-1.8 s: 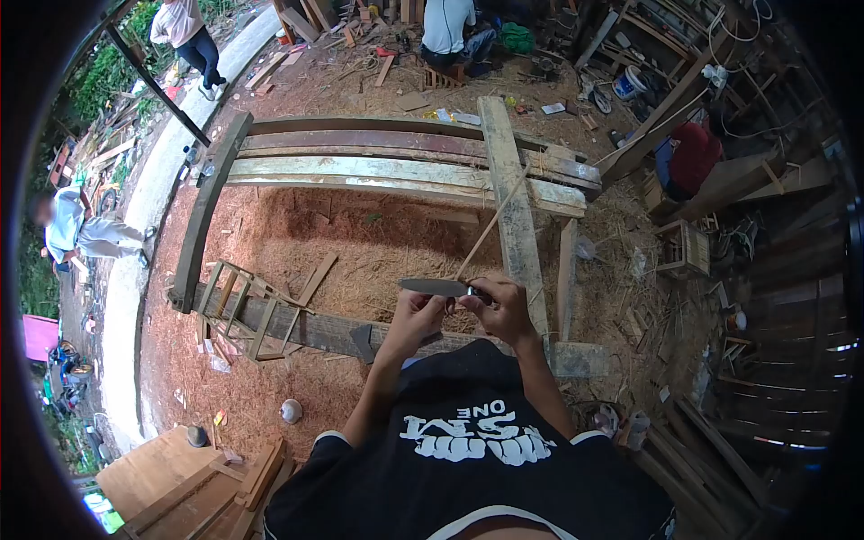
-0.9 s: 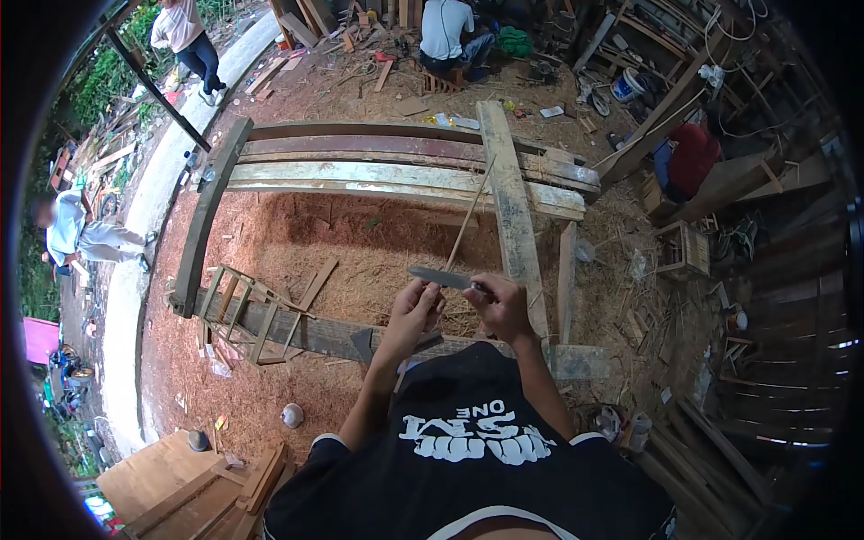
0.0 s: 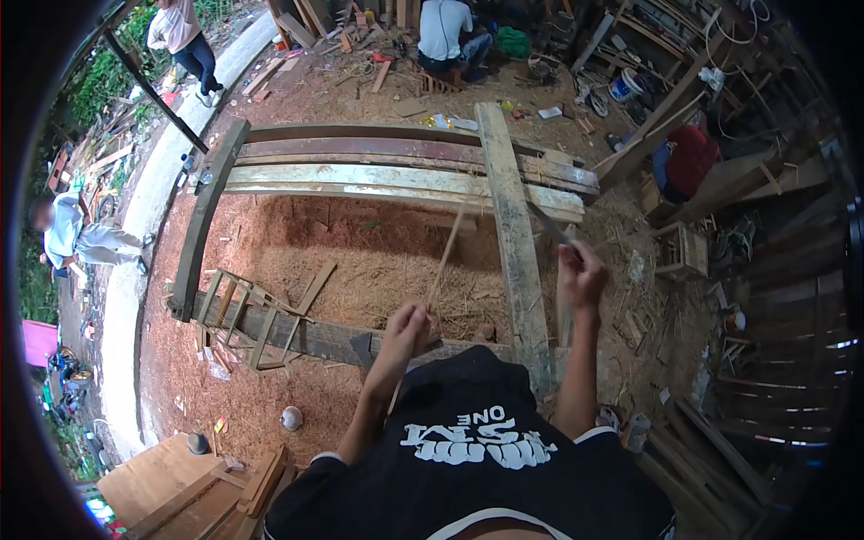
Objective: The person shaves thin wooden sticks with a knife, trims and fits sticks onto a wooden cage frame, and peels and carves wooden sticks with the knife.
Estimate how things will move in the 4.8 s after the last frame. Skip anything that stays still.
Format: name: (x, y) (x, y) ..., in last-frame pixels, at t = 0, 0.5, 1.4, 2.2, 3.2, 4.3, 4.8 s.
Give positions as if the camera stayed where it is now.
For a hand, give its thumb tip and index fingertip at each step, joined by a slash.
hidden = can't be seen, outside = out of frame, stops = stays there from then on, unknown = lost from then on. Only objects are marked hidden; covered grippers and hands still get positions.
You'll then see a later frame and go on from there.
knife with dark handle: (556, 235) (446, 290) (560, 233) (451, 282) (469, 244) (433, 294) (435, 301)
thin wooden stick: (436, 283) (461, 271) (442, 290) (464, 270) (448, 284) (437, 272) (440, 277)
left hand: (422, 308)/(431, 316) (444, 292)/(453, 297) (416, 320)/(420, 332) (447, 293)/(453, 304) (432, 308)/(432, 326) (425, 295)/(431, 308) (430, 304)/(434, 313)
right hand: (560, 245)/(564, 247) (456, 303)/(465, 294) (562, 254)/(566, 257) (466, 293)/(480, 279) (478, 261)/(489, 257) (442, 306)/(454, 296) (448, 308)/(463, 295)

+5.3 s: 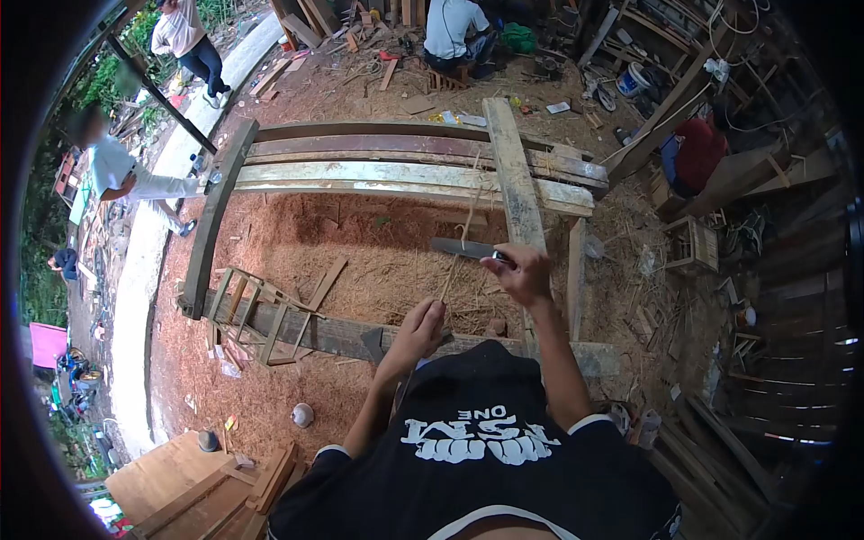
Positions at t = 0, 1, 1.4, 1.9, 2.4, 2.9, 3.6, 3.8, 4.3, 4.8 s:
knife with dark handle: (473, 250) (483, 240) (471, 256) (492, 228) (500, 229) (446, 278) (445, 297) (447, 297) (490, 255) (437, 287)
thin wooden stick: (447, 281) (459, 280) (461, 277) (462, 278) (460, 274) (449, 265) (455, 272) (455, 271) (427, 264) (449, 267)
left hand: (440, 304)/(441, 320) (447, 305)/(452, 320) (447, 303)/(452, 318) (447, 303)/(451, 320) (447, 301)/(459, 307) (439, 291)/(449, 298) (442, 301)/(446, 310) (442, 301)/(445, 311) (423, 291)/(435, 295) (438, 289)/(447, 298)
right hand: (480, 264)/(495, 262) (492, 248)/(501, 255) (486, 260)/(504, 257) (504, 236)/(513, 248) (505, 234)/(504, 251) (457, 290)/(466, 290) (454, 308)/(465, 303) (457, 308)/(467, 294) (498, 266)/(506, 264) (448, 299)/(457, 289)

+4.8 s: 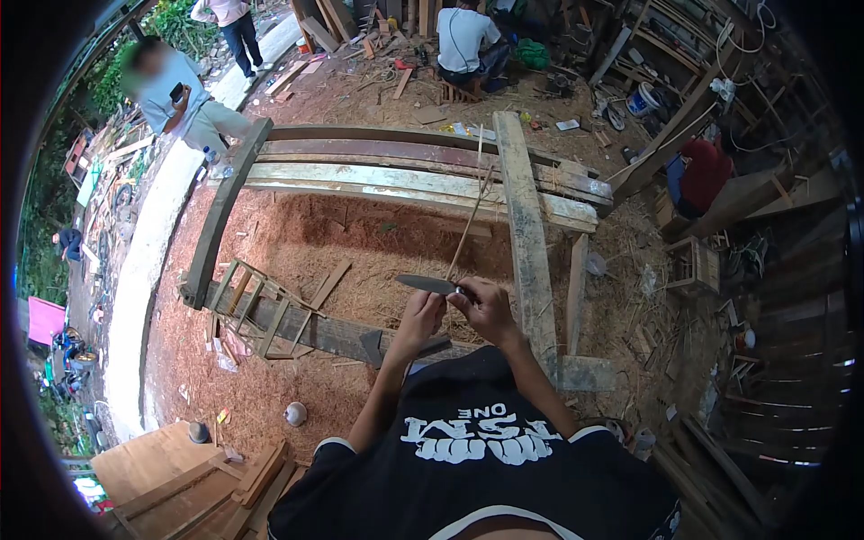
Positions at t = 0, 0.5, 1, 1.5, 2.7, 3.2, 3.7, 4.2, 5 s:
knife with dark handle: (437, 286) (446, 295) (533, 254) (468, 273) (442, 281) (491, 264) (443, 292) (449, 281) (450, 281)
thin wooden stick: (451, 267) (456, 272) (425, 270) (425, 255) (459, 266) (454, 283) (459, 274) (457, 266) (462, 271)
left hand: (438, 289)/(447, 298) (446, 300)/(446, 312) (415, 295)/(427, 301) (419, 274)/(422, 289) (443, 294)/(445, 294) (442, 312)/(442, 310) (444, 301)/(446, 304) (446, 289)/(451, 300) (449, 292)/(446, 303)
right hand: (447, 297)/(457, 290) (453, 306)/(465, 292) (536, 264)/(541, 266) (478, 285)/(484, 282) (454, 295)/(466, 286) (498, 276)/(509, 273) (454, 304)/(468, 298) (460, 296)/(472, 286) (460, 295)/(475, 284)

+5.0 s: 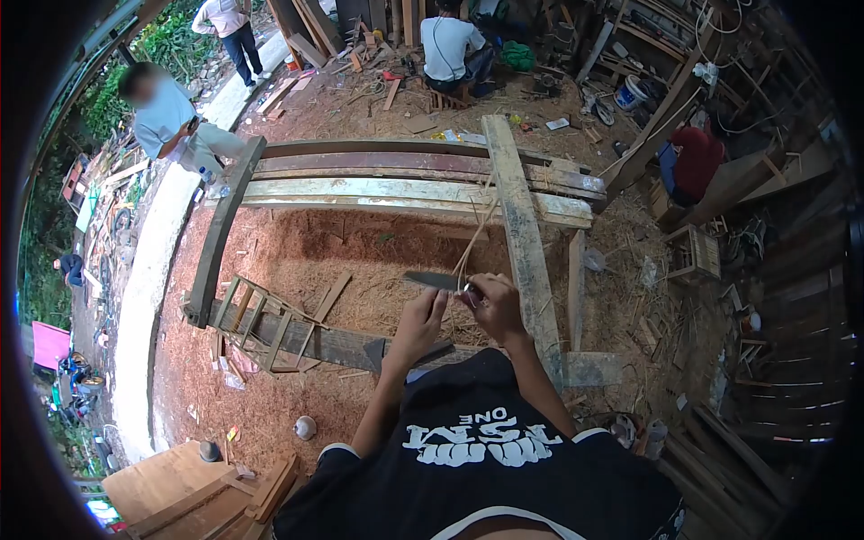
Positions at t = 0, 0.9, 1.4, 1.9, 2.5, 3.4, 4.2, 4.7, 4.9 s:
knife with dark handle: (444, 282) (467, 263) (483, 253) (489, 245) (485, 241) (434, 285) (430, 295) stops
left hand: (444, 292)/(442, 303) (451, 298)/(444, 310) (450, 298)/(444, 314) (450, 298)/(442, 314) (441, 306)/(447, 313) (436, 300)/(442, 296) (429, 309)/(433, 311) stops
right hand: (455, 295)/(470, 283) (475, 276)/(490, 266) (491, 262)/(508, 258) (497, 251)/(502, 262) (501, 242)/(495, 271) (443, 299)/(457, 292) (442, 306)/(450, 298) stops

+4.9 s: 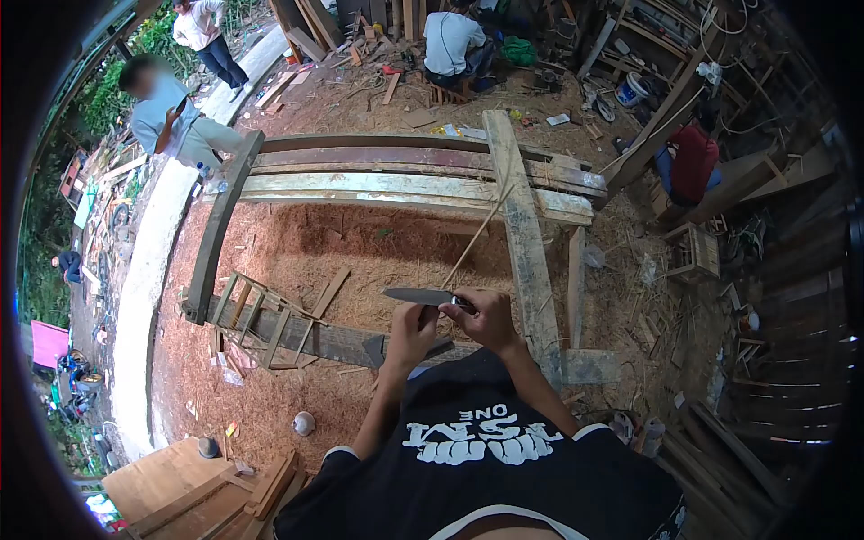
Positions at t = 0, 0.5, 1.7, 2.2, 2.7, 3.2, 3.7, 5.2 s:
knife with dark handle: (429, 297) (502, 263) (454, 275) (432, 284) (437, 301) (493, 263) (486, 254) (519, 220)
thin wooden stick: (450, 275) (441, 294) (448, 284) (448, 271) (453, 284) stops
left hand: (434, 308)/(437, 303) (427, 322)/(434, 327) (437, 307)/(440, 304) (436, 298)/(441, 296) (437, 309)/(438, 309) (437, 313)/(439, 325) stops
right hand: (440, 309)/(454, 301) (505, 272)/(514, 273) (462, 287)/(475, 282) (450, 296)/(456, 289) (451, 311)/(456, 298) (504, 276)/(512, 270) (495, 264)/(504, 261) (531, 229)/(540, 230)

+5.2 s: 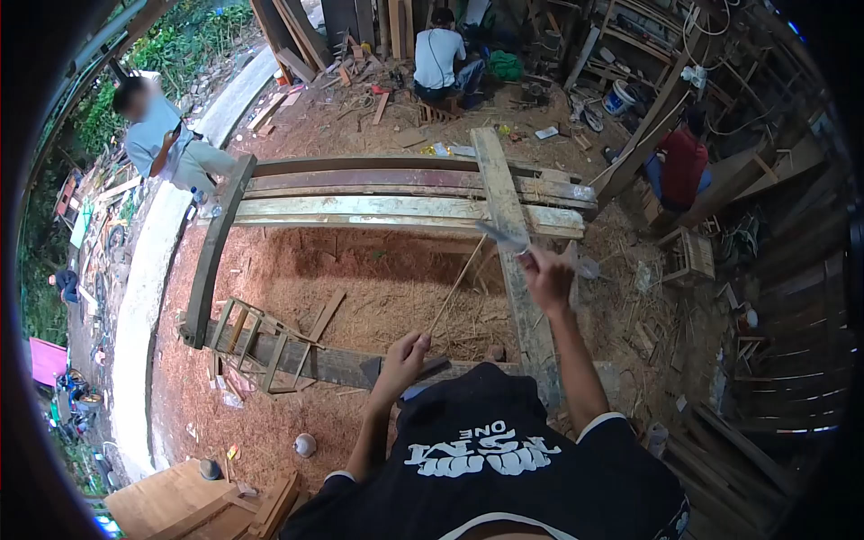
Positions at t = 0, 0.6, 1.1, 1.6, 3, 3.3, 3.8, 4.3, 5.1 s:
knife with dark handle: (508, 242) (507, 279) (426, 312) (432, 317) (495, 262) (453, 293) (427, 319) (474, 288) (486, 305)
thin wooden stick: (441, 309) (426, 294) (438, 295) (442, 299) (419, 306) (425, 298) (442, 299) (418, 296) (447, 337)
left hand: (427, 335)/(426, 349) (418, 313)/(426, 327) (428, 314)/(435, 316) (426, 329)/(425, 329) (410, 327)/(418, 340) (416, 315)/(427, 327) (432, 323)/(435, 334) (410, 317)/(419, 325) (431, 359)/(429, 352)
right hand: (520, 250)/(528, 250) (509, 286)/(509, 289) (442, 323)/(448, 313) (446, 327)/(455, 312) (501, 277)/(507, 280) (463, 302)/(470, 302) (445, 330)/(450, 316) (481, 300)/(483, 300) (479, 323)/(493, 310)

